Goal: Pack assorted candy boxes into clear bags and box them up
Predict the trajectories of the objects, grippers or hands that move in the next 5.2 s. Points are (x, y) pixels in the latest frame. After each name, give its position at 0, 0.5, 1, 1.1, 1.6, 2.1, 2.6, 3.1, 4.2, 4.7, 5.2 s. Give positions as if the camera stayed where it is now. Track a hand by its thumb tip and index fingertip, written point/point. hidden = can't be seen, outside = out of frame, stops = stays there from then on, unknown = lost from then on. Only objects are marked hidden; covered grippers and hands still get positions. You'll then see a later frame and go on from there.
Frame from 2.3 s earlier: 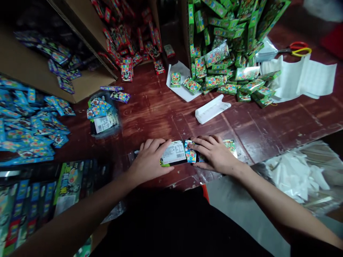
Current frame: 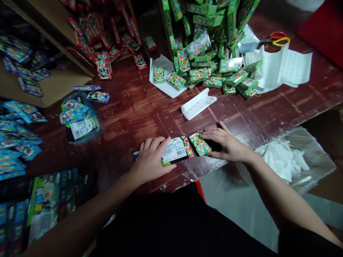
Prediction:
clear bag with green printed card: (163, 152) (169, 151) (165, 151) (163, 151) (147, 157) (166, 153) (172, 167) (173, 164) (171, 167) (166, 161) (166, 161)
red candy box: (188, 146) (189, 144) (182, 137) hidden hidden hidden hidden hidden hidden hidden hidden
green candy box: (200, 143) (196, 140) (193, 148) (192, 148) (191, 148) (185, 141) hidden hidden hidden hidden hidden
folded white sticker sheet: (198, 104) (198, 104) (198, 104) (198, 104) (198, 104) (198, 104) (198, 104) (198, 104) (198, 104) (195, 107) (196, 114)
left hand: (173, 165)/(172, 140) (178, 162)/(172, 138) (176, 161)/(167, 133) (174, 161)/(165, 134) (156, 166)/(156, 140) (175, 164)/(167, 134) (168, 155)/(158, 135) (167, 144)/(166, 137) (170, 141)/(169, 140) (194, 98)/(197, 91) (199, 96)/(194, 99)
right hand: (209, 155)/(201, 138) (200, 152)/(192, 136) (187, 147)/(186, 135) (182, 150)/(181, 139) (196, 161)/(188, 134) (188, 159)/(182, 129) (181, 142)/(177, 139) (185, 144)/(188, 136) (188, 136)/(186, 139) (202, 102)/(208, 101) (205, 101)/(204, 97)

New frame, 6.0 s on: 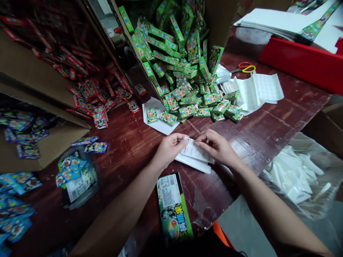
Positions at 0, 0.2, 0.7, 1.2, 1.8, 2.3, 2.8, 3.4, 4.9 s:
clear bag with green printed card: (174, 208) (174, 208) (174, 208) (174, 208) (181, 225) (172, 207) (183, 213) (180, 234) outside
left hand: (191, 142)/(189, 139) (192, 140)/(190, 140) (190, 141)/(190, 144) (165, 170)/(167, 168) (169, 205)/(169, 196) (149, 206)/(147, 180) (166, 220)/(159, 204) (162, 216)/(163, 211) (166, 231)/(166, 223)
right hand: (198, 144)/(197, 144) (199, 143)/(200, 136) (198, 143)/(200, 125) (199, 157)/(200, 133) (176, 201)/(164, 172) (196, 202)/(204, 167) (191, 204)/(211, 164) (187, 217)/(193, 184) (171, 229)/(171, 220)

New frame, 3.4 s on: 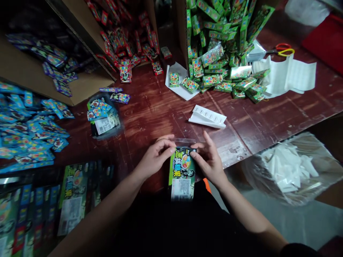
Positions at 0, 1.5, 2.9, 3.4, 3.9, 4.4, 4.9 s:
clear bag with green printed card: (183, 171) (180, 180) (77, 209) (47, 221) (46, 231) hidden hidden
stack of filled candy bags: (80, 196) (80, 196) (88, 210) (63, 219) (61, 230) (107, 212) (108, 198)
pair of filled candy bags: (8, 221) (8, 221) (8, 221) (8, 221) (8, 221) (8, 221) outside
left hand: (175, 150)/(175, 149) (177, 158)/(177, 155) unknown
right hand: (194, 156)/(205, 133) (182, 156)/(183, 151) (62, 179)/(68, 168) unknown

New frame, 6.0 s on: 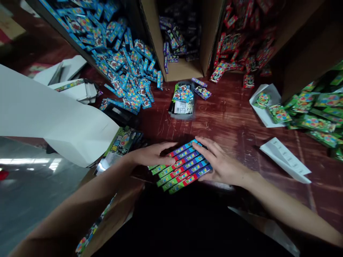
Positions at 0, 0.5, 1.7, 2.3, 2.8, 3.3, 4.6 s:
stack of filled candy bags: (185, 173) (178, 168) (48, 134) (68, 144) (70, 133) stops
pair of filled candy bags: (174, 158) (174, 153) (28, 106) (56, 135) (63, 124) stops
stack of filled candy bags: (119, 146) (119, 146) (119, 146) (119, 146) (115, 158) (129, 165) (80, 150)
display box with white lid: (91, 139) (91, 139) hidden (80, 141) (84, 139) (84, 139) (86, 142)
left hand: (173, 165)/(178, 148) (168, 192)/(143, 155) unknown
right hand: (200, 177)/(194, 144) (194, 178)/(192, 140) (83, 146)/(20, 100) (85, 143)/(59, 127) (84, 130)/(90, 124) (146, 162)/(144, 141) (90, 152)/(62, 140)

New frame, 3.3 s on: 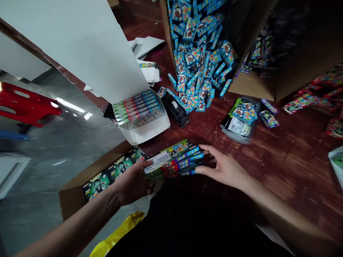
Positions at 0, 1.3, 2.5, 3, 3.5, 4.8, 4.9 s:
stack of filled candy bags: (173, 161) (141, 129) (139, 124) stops
clear bag with green printed card: hidden hidden hidden (241, 122) (227, 163) (235, 175) (237, 175)
left hand: (153, 163)/(158, 166) (151, 161)/(144, 153) (154, 147)/(149, 136) (239, 136)/(234, 123) (246, 161)/(247, 151) (248, 151)/(241, 143) (237, 129)/(230, 112)
right hand: (198, 170)/(198, 146) (153, 137)/(138, 116) (169, 127)/(168, 120) (242, 140)/(243, 136) (258, 187)/(261, 170) (252, 172)/(252, 166) (257, 171)/(260, 164)

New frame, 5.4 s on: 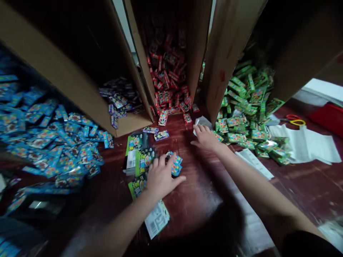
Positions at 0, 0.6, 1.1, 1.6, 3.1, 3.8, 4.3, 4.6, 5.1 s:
blue candy box: (175, 164) (173, 167) (173, 167) (173, 167) (173, 167) (183, 189) (186, 195) (185, 194) (183, 194)
handful of purple candy boxes: hidden (121, 98) (120, 96) (121, 99) (170, 138) stops
purple candy box: hidden hidden hidden hidden (170, 159) (211, 188) (197, 186) (199, 190) (193, 186)
red candy box: hidden hidden hidden hidden (186, 149) (199, 160) (199, 160) (198, 161) (215, 184)
green candy box: (217, 140) (217, 140) (217, 140) (217, 140) (217, 140) (217, 140) (217, 140) (217, 140) (224, 135)
left hand: (179, 175)/(172, 154) (160, 161)/(154, 144) (131, 106)/(127, 81) (132, 101)/(132, 89) (171, 144)/(171, 136) (188, 202)/(183, 178) (195, 206)/(191, 178) (203, 197)/(200, 176) (208, 138)/(214, 126)
right hand: (191, 145)/(191, 128) (158, 125)/(160, 124) (158, 125)/(161, 124) (159, 123)/(161, 122) (179, 164)/(184, 145) (208, 191)/(217, 175) (197, 197)/(196, 170) (196, 164)/(202, 153) (219, 147)/(209, 137)

